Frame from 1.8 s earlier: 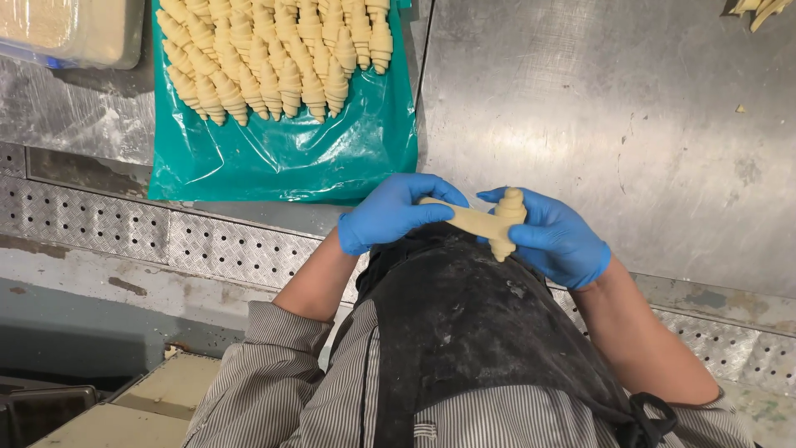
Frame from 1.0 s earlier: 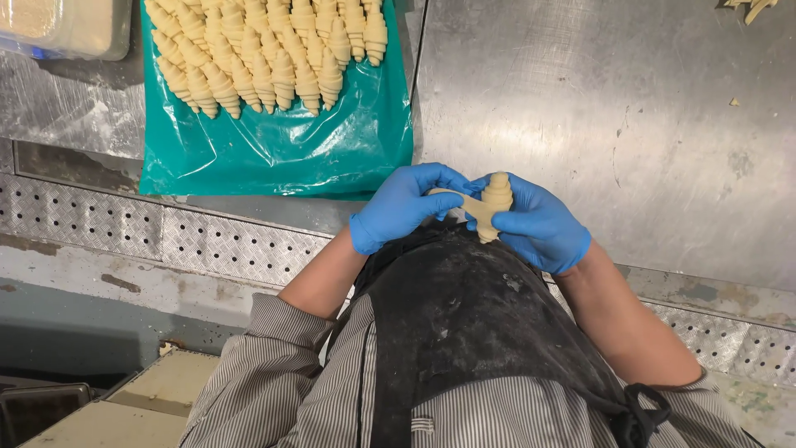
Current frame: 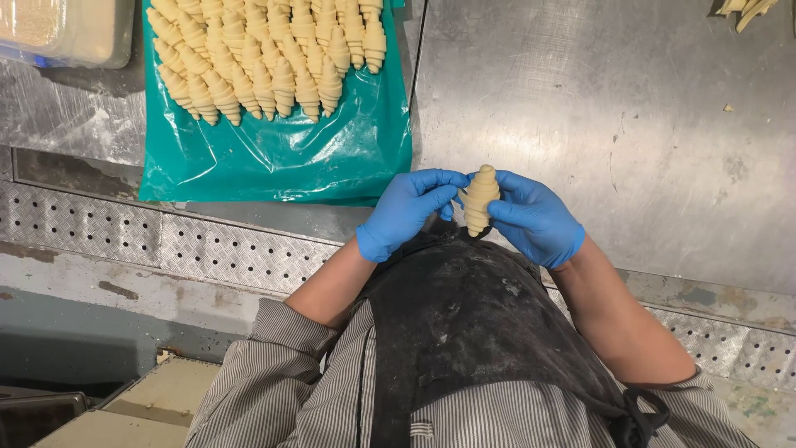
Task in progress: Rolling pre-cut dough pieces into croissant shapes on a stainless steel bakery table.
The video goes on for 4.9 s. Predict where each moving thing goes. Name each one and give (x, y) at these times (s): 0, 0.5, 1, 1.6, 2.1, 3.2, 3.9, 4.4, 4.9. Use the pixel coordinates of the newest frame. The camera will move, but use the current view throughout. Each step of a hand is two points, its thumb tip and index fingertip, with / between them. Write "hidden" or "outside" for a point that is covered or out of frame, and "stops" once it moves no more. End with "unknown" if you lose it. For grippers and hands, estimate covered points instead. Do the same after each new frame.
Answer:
rolled croissant dough: (479, 200) (460, 209) (371, 90) (363, 93) (356, 96) stops
croissant dough piece: hidden hidden hidden hidden outside (653, 62) (551, 224) (569, 194) (527, 170)
left hand: (453, 191)/(466, 184) (444, 196)/(452, 179) (383, 87)/(366, 54) (395, 86)/(367, 33) (450, 83)/(435, 42) (552, 116)/(566, 117) (559, 232)/(567, 224) (507, 235)/(511, 221) (532, 236)/(537, 189)
right hand: (491, 204)/(473, 178) (478, 204)/(455, 191) (463, 132)/(453, 126) (602, 171)/(587, 169) (782, 31)/outside (672, 32)/(659, 28) (580, 178)/(539, 185) (572, 190)/(554, 177) (525, 149)/(511, 146)

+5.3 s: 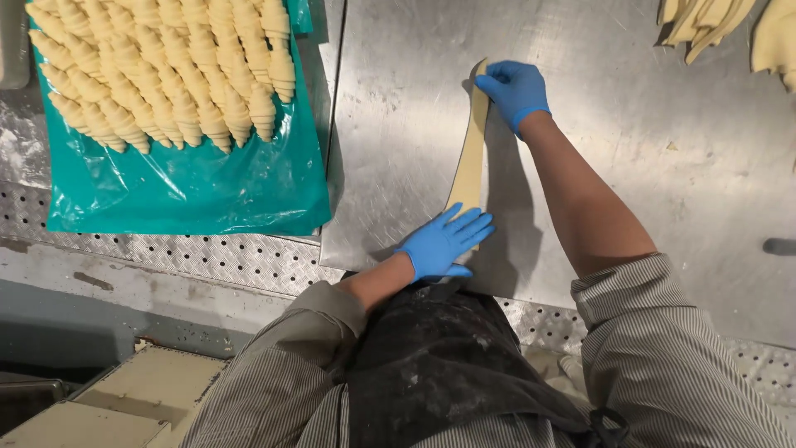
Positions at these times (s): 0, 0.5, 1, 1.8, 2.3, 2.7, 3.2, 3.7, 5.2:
croissant dough piece: (470, 168) (477, 175) (474, 173) (467, 173) (461, 212) (471, 290) (484, 305) (481, 318) (471, 308)
left hand: (469, 276)/(491, 226) (449, 241)/(451, 228) (455, 238)/(459, 196) (422, 217)/(412, 177) (449, 204)/(455, 182) (440, 259)/(441, 253) (422, 277)/(429, 265) (423, 287)/(433, 271) (425, 277)/(440, 261)
right hand: (479, 82)/(483, 82) (470, 245)/(469, 228) (452, 246)/(464, 205) (450, 219)/(450, 184) (475, 193)/(458, 173) (496, 265)/(467, 229) (499, 279)/(475, 232) (492, 291)/(468, 244) (478, 290)/(458, 244)

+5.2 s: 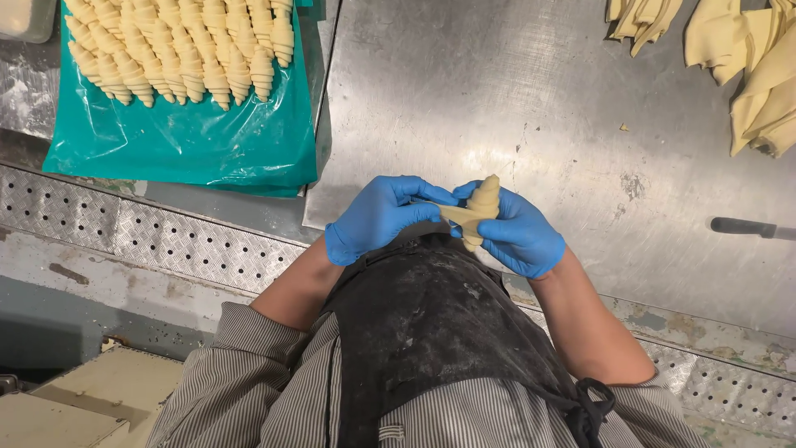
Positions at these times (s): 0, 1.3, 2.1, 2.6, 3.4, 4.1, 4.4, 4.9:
croissant dough piece: (480, 212) (408, 104) (369, 107) (348, 77) stops
croissant dough piece: hidden hidden hidden (757, 51) (776, 33) (622, 133) (576, 150) (526, 168)
flat dough triangle: hidden hidden hidden hidden (772, 41) (640, 137) (593, 143) (662, 148)
left hand: (434, 212)/(447, 201) (389, 99)/(385, 49) (376, 119)/(380, 73) (486, 93)/(494, 57) (612, 99)/(607, 82) (615, 152)/(615, 145) (568, 181)/(559, 178) (499, 187)/(508, 183)
right hand: (481, 228)/(461, 194) (414, 107)/(419, 84) (548, 107)/(552, 97) (763, 80)/(786, 71) (786, 34)/(786, 31) (617, 168)/(638, 123) (578, 175)/(601, 135) (707, 141)/(692, 142)

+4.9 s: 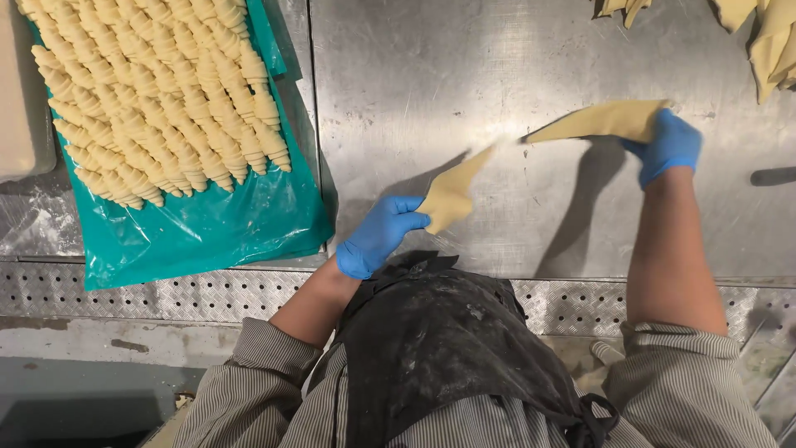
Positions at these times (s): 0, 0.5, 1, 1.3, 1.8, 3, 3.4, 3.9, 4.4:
croissant dough piece: (450, 195) (445, 187) (433, 210) (418, 174) (414, 160) (416, 162) (414, 172) (415, 179) (437, 242)
flat dough triangle: (616, 121) (593, 119) stops
left hand: (426, 221)/(439, 212) (433, 209)/(443, 200) (378, 201)/(364, 180) (436, 240)/(446, 201) (426, 258)/(440, 211) (412, 237)/(413, 203) (391, 204)/(369, 166) (378, 201)/(360, 168) (406, 240)/(411, 245)
right hand: (661, 105)/(649, 106) (469, 150)/(433, 166) (436, 191)/(425, 194) (418, 145)/(408, 140) (409, 79)/(420, 70) (421, 247)/(422, 207) (412, 240)/(408, 203) (416, 178)/(411, 170) (457, 236)/(434, 214)

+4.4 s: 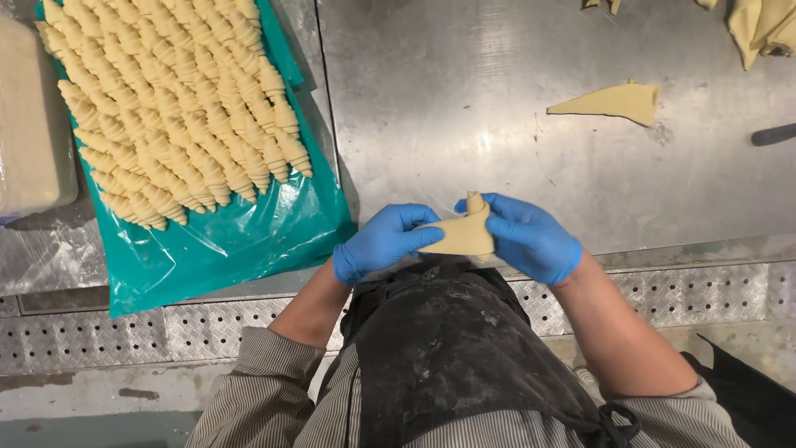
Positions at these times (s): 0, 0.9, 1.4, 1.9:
croissant dough piece: (469, 231) (550, 260) (524, 271) (532, 265)
left hand: (438, 234)/(441, 239) (481, 267)/(483, 258) (482, 277)/(486, 267) (476, 272)/(483, 259)
right hand: (490, 221)/(462, 205) (566, 259)/(523, 232) (535, 279)/(497, 250) (547, 268)/(513, 244)

